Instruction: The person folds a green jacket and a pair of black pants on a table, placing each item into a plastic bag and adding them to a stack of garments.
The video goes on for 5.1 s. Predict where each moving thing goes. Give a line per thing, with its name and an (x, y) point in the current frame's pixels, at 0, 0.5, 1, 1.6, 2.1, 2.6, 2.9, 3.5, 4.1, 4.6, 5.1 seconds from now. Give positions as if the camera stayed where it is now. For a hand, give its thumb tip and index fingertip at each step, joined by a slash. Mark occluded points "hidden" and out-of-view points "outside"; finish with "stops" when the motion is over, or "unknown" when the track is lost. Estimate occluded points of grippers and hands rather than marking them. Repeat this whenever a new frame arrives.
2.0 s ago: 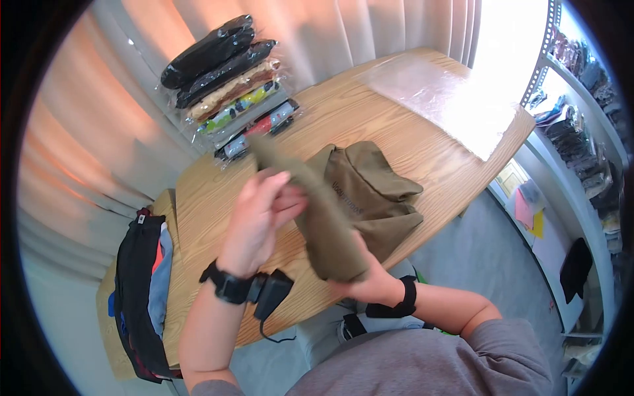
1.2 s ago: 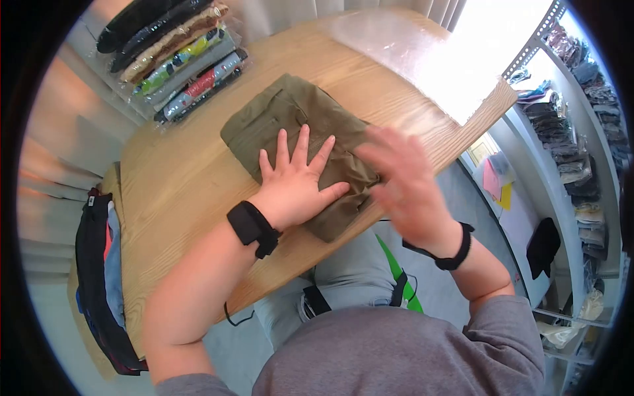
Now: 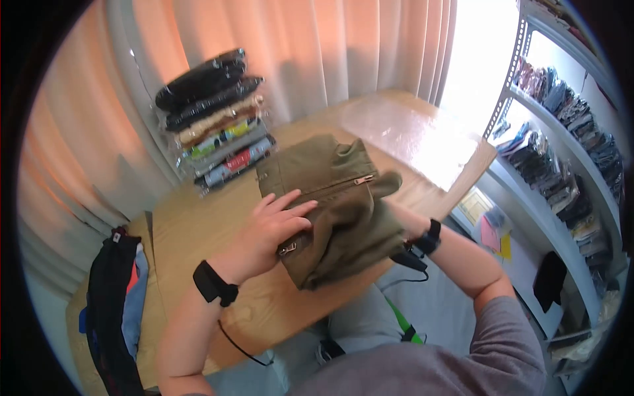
olive green jacket: (332, 208) (313, 225) (322, 212) (322, 212) (322, 212) (322, 212) (322, 212) (325, 218) (385, 229) (398, 245) (312, 329)
clear plastic bag: (416, 139) (416, 139) (416, 139) (405, 134) (336, 126) (222, 272) (222, 281) (212, 278) (212, 309) stops
left hand: (291, 247)/(314, 225) (330, 298)/(342, 266) (334, 300)/(340, 255) (329, 308)/(337, 270) (303, 300)/(293, 248) (218, 299)/(209, 275) (201, 327)/(192, 308) (209, 338)/(197, 319) (196, 334)/(174, 318) (274, 346)/(255, 324) (240, 335)/(227, 303)
right hand: (360, 206)/(340, 197) (349, 202)/(336, 213) (381, 171)/(380, 156) (415, 150)/(417, 152) (369, 141)/(373, 141) (262, 338)/(252, 326) (303, 230)/(302, 211) (327, 205)/(338, 200) (415, 222)/(395, 225) (438, 240)/(407, 244) (332, 292)/(311, 311)

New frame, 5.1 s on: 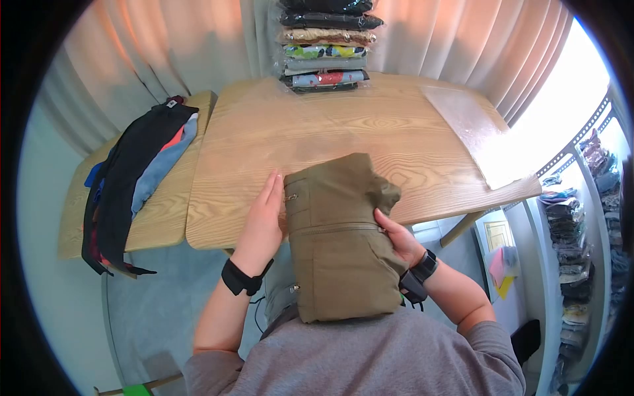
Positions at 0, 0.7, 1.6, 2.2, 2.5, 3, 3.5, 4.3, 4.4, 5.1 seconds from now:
olive green jacket: (342, 238) (335, 187) (324, 180) (317, 174) (313, 169) (309, 164) (301, 178) (283, 164) (277, 168) (269, 175)
clear plastic bag: (287, 144) (287, 144) (258, 151) (253, 148) (253, 144) (252, 140) (256, 143) (246, 136) (243, 133) (234, 147)
left hand: (272, 213)/(281, 175) (274, 225)/(290, 186) (265, 211)/(266, 197) (257, 211)/(255, 199) (259, 208)/(257, 194) (253, 203)/(250, 194) (253, 207)/(252, 196) (312, 244)/(309, 224) (313, 227)/(303, 202) (308, 213)/(296, 191)
right hand: (376, 211)/(349, 220) (369, 173)/(346, 178) (342, 190)/(339, 179) (300, 238)/(274, 219) (292, 226)/(269, 205) (279, 222)/(267, 194) (326, 173)/(330, 146) (307, 152)/(297, 154) (305, 154)/(293, 157) (294, 172)/(283, 173)

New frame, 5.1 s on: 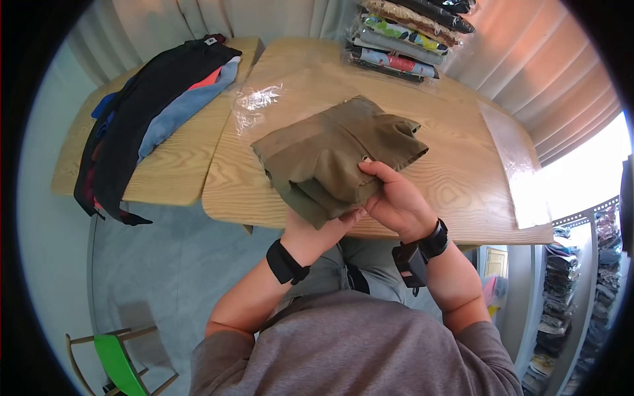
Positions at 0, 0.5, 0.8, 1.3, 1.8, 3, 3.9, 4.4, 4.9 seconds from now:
olive green jacket: (335, 156) (319, 142) (336, 165) (335, 160) (338, 149) (319, 174) (320, 165) (324, 166) (328, 126)
clear plastic bag: (292, 109) (287, 104) (300, 107) (290, 102) (305, 99) (334, 120) (327, 129) (334, 130) (339, 137)
left hand: (361, 210)/(354, 181) (356, 212)/(333, 208) (369, 237)/(356, 214) (356, 237)/(352, 214) (353, 235)/(350, 212) (303, 221)/(294, 228) (301, 212)/(293, 223) (234, 185)/(225, 189) (229, 95)/(222, 116)
right hand: (365, 162)/(349, 158) (333, 154)/(319, 160) (357, 182)/(343, 177) (409, 180)/(434, 146) (311, 219)/(295, 194) (397, 189)/(390, 204) (390, 197)/(388, 202) (403, 195)/(397, 206) (440, 107)/(440, 138)

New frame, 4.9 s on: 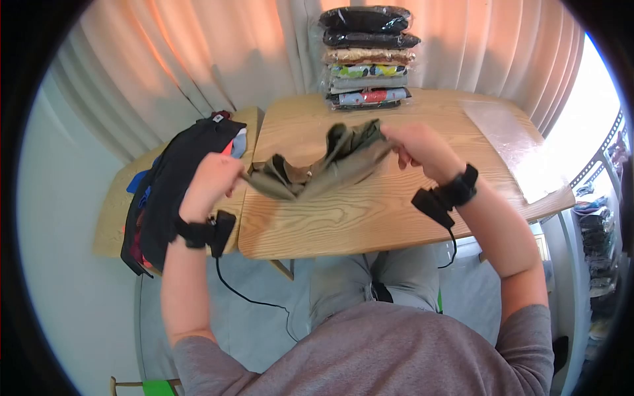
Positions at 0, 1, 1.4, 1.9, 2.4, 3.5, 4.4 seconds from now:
olive green jacket: (319, 170) (341, 168) (343, 162) (343, 162) (343, 162) (343, 162) (356, 196)
clear plastic bag: (317, 176) (332, 106) (356, 195) (354, 212) (354, 212) (358, 227) (355, 199)
left hand: (239, 165)/(239, 180) (216, 48)/(200, 58) (264, 260)/(257, 257) (332, 182)/(329, 155) (331, 199)/(332, 173) (297, 253)/(303, 240) (286, 214)/(291, 232)
right hand: (386, 128)/(395, 152) (411, 16)/(424, 30) (452, 223)/(456, 223) (365, 178)/(353, 156) (377, 196)/(362, 171) (423, 234)/(414, 217) (430, 204)/(429, 204)

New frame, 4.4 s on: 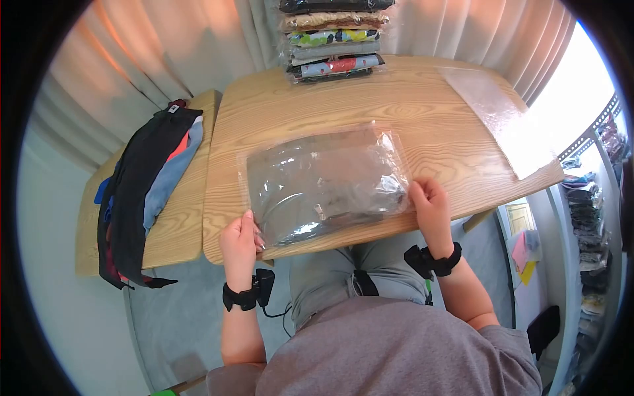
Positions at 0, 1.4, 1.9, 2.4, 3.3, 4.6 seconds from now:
olive green jacket: (325, 186) (317, 176) (317, 176) (322, 177) (325, 198) (327, 193)
clear plastic bag: (325, 186) (317, 176) (321, 178) (322, 176) (326, 198) (326, 193)
left hand: (248, 212)/(256, 233) (307, 209)/(308, 175) (243, 214)/(241, 213) (246, 216)/(254, 227) (275, 223)/(262, 191) unknown
right hand: (413, 187)/(412, 187) (346, 199)/(331, 177) (414, 171)/(418, 159) (404, 180)/(405, 188) (342, 211)/(335, 180) (349, 192)/(342, 162)

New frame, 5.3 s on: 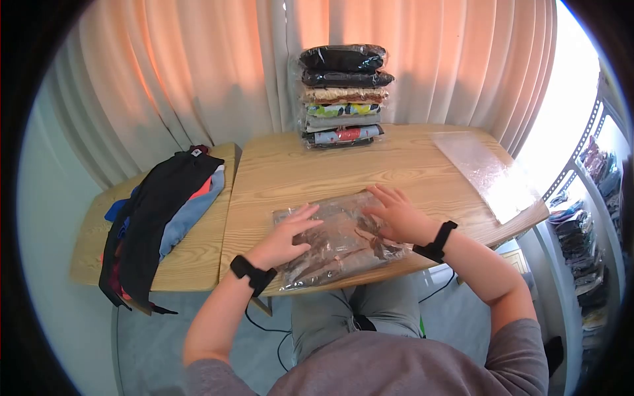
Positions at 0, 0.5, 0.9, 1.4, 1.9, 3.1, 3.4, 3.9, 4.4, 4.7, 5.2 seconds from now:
olive green jacket: (339, 238) (337, 239) (338, 227) (314, 198) (319, 189) (344, 27) (340, 43) stops
clear plastic bag: (339, 238) (337, 238) (338, 227) (314, 198) (319, 189) (344, 27) (340, 43) stops
black pants: (152, 218) (152, 218) (152, 218) (152, 218) (152, 218) (152, 218) (152, 218) (152, 218) (152, 218) (154, 198) (147, 191)
left hand: (311, 251)/(322, 223) (296, 296)/(297, 272) (281, 252)/(283, 249) (237, 189)/(248, 182) (275, 227)/(272, 225) (299, 20)/(290, 16) (307, 47)/(299, 41) (251, 55)/(249, 61) (121, 162)/(124, 167) (159, 208)/(154, 203) (163, 193)/(161, 195)
right hand: (382, 228)/(366, 209) (407, 263)/(394, 240) (414, 263)/(405, 219) (368, 209)/(361, 184) (370, 200)/(365, 198) (392, 26)/(387, 26) (383, 43)/(381, 47) (411, 76)/(406, 77) (392, 141)/(386, 144) (374, 173)/(368, 177) (373, 177)/(364, 180)

